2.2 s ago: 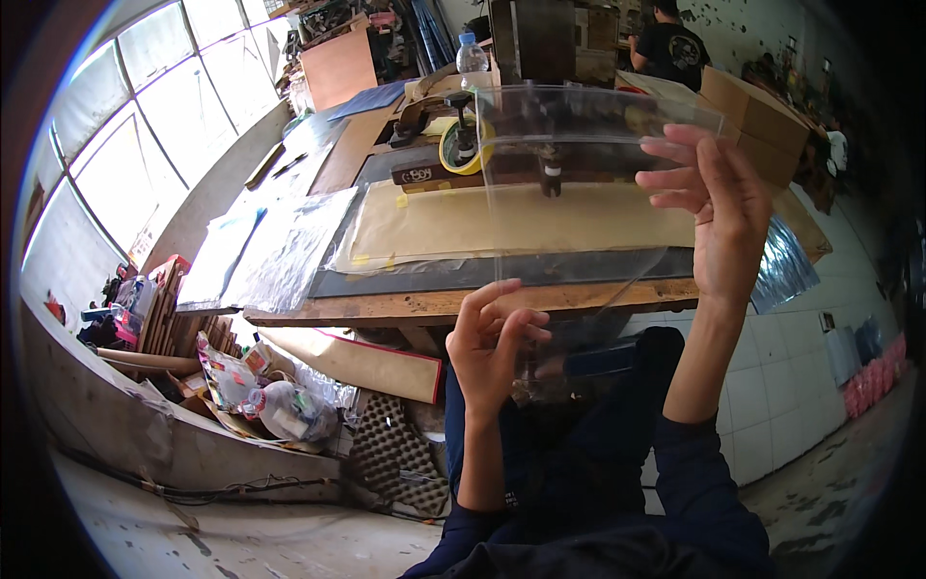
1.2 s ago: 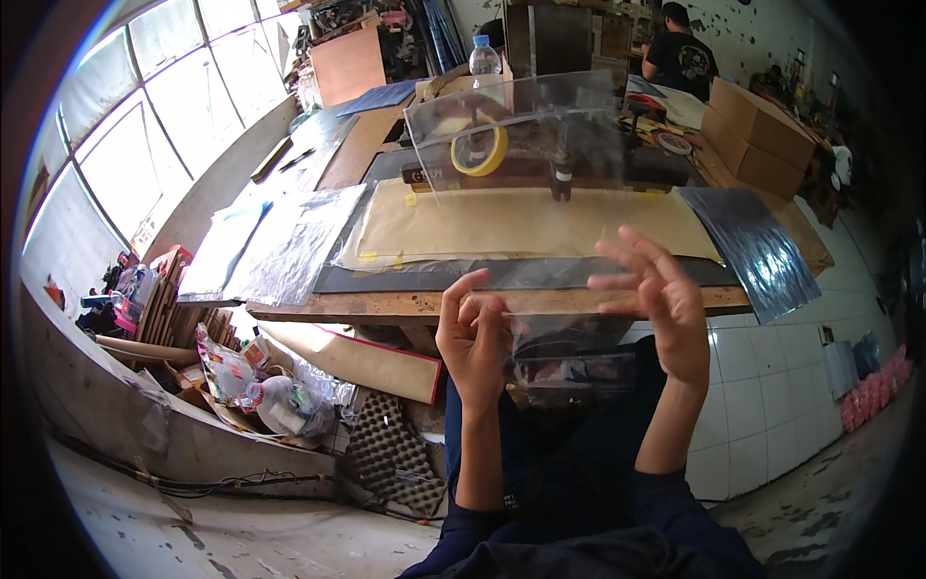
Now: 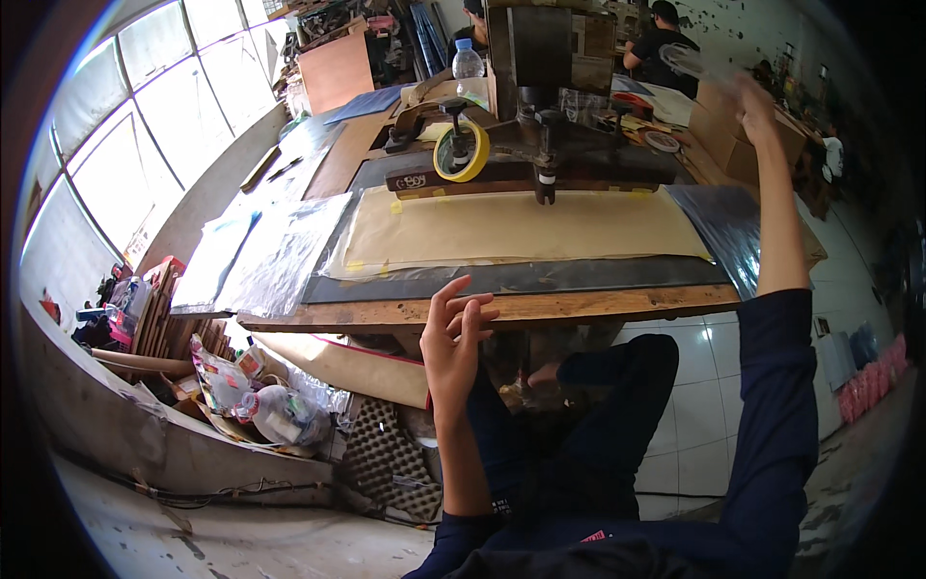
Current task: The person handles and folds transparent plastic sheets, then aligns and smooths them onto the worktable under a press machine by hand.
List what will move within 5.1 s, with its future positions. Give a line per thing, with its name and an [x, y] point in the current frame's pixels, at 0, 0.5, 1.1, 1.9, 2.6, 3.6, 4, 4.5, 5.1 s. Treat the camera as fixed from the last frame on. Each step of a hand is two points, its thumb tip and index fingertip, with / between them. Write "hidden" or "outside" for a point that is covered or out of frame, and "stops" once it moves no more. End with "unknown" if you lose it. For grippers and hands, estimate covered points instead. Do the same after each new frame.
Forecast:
transparent plastic sheet: [735, 236] [735, 236] [735, 236] [737, 240] [729, 235] [705, 181] [604, 298] [583, 358] [519, 362]
left hand: [473, 299]/[467, 278] [432, 305]/[429, 287] [444, 303]/[440, 286] [453, 303]/[449, 285] [441, 303]/[439, 285] [478, 306]/[480, 284] [491, 351]/[532, 325] [576, 366]/[533, 326] [479, 355]/[445, 316]
right hand: [734, 80]/[733, 79] [690, 244]/[703, 224] [701, 249]/[714, 234] [705, 244]/[718, 237] [734, 228]/[738, 229] [724, 108]/[728, 106] [484, 326]/[498, 302] [681, 333]/[678, 294] [651, 363]/[645, 348]

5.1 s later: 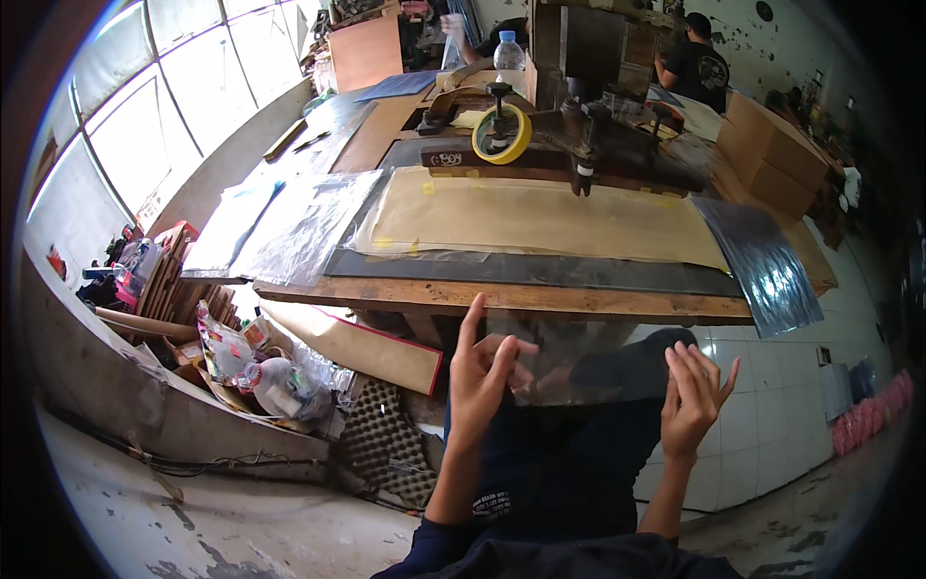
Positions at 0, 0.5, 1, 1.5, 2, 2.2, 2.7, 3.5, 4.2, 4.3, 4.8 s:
transparent plastic sheet: [582, 340] [578, 332] [577, 323] [567, 282] [592, 281] [585, 284] [591, 278] [573, 275] stops
left hand: [513, 339]/[481, 297] [497, 349]/[490, 311] [483, 346]/[474, 312] [550, 311]/[539, 270] [540, 259]/[517, 244] [552, 213]/[532, 177] [544, 231]/[538, 203] [530, 233]/[537, 207] [527, 274]/[525, 231] [524, 274]/[521, 231] [524, 264]/[510, 223]
right hand: [672, 367]/[669, 352] [645, 375]/[643, 357] [659, 394]/[642, 354] [491, 217]/[495, 190] [514, 238]/[516, 207] [521, 243]/[516, 219] [658, 253]/[665, 227] [628, 258]/[629, 241] [502, 259]/[521, 220] [509, 257]/[529, 218] [631, 241]/[653, 223]

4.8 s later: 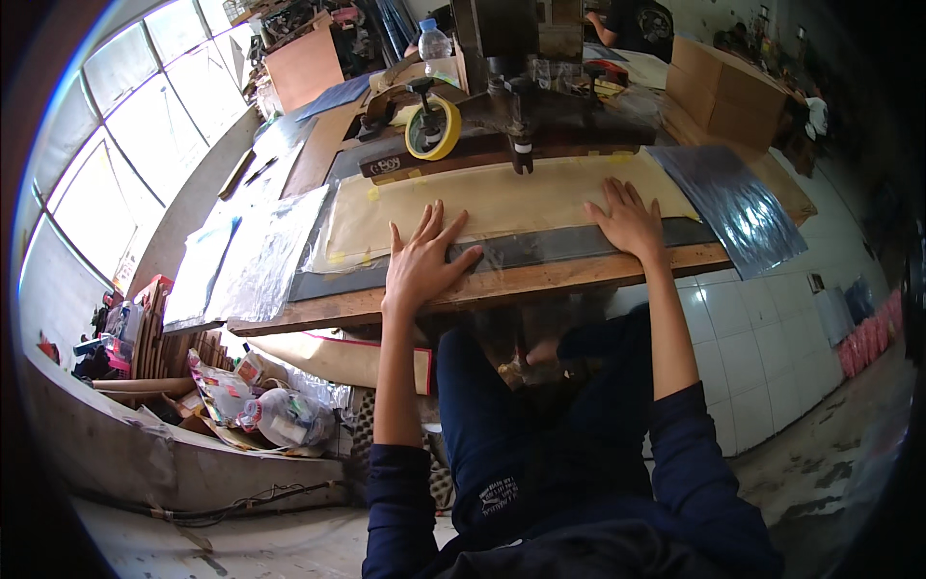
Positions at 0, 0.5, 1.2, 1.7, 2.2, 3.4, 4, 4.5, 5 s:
transparent plastic sheet: [535, 255] [515, 256] [512, 249] stops
left hand: [479, 251]/[458, 213] [457, 242]/[447, 232] [455, 235]/[433, 204] [464, 246]/[445, 213] stops
right hand: [587, 206]/[609, 182] [570, 225]/[571, 215] [555, 232]/[566, 195] [528, 214]/[543, 178] [523, 211]/[539, 178] unknown

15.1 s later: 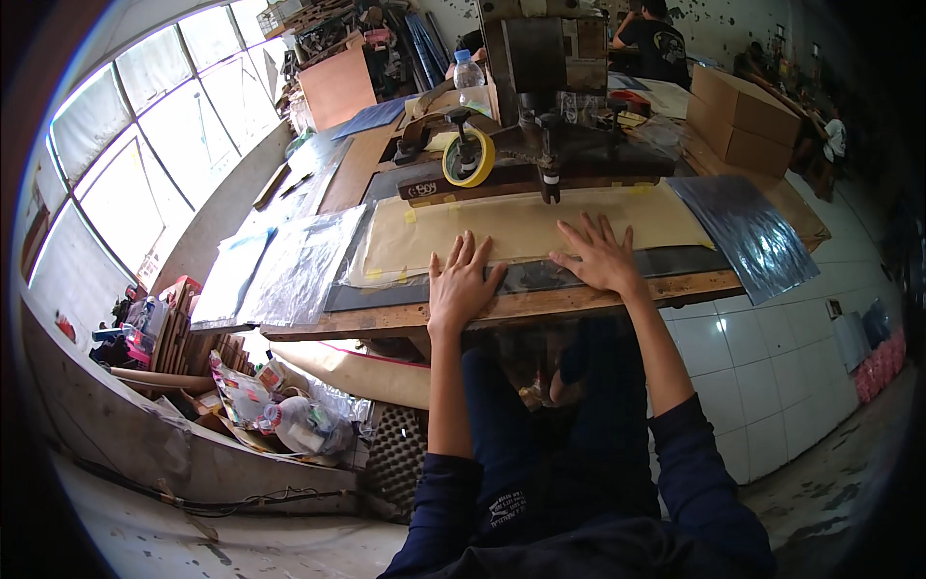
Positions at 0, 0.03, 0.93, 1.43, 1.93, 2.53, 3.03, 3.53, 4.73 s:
transparent plastic sheet: [538, 269] [538, 269] [544, 270] [546, 272] [547, 276] [549, 282] [549, 290] [544, 283] [547, 269]
left hand: [502, 266]/[484, 237] [503, 266]/[483, 238] [522, 263]/[491, 242] [526, 268]/[494, 246] [531, 279]/[498, 256] [534, 288]/[500, 262] [536, 297]/[502, 268] [495, 256]/[482, 241] [506, 229]/[509, 219]

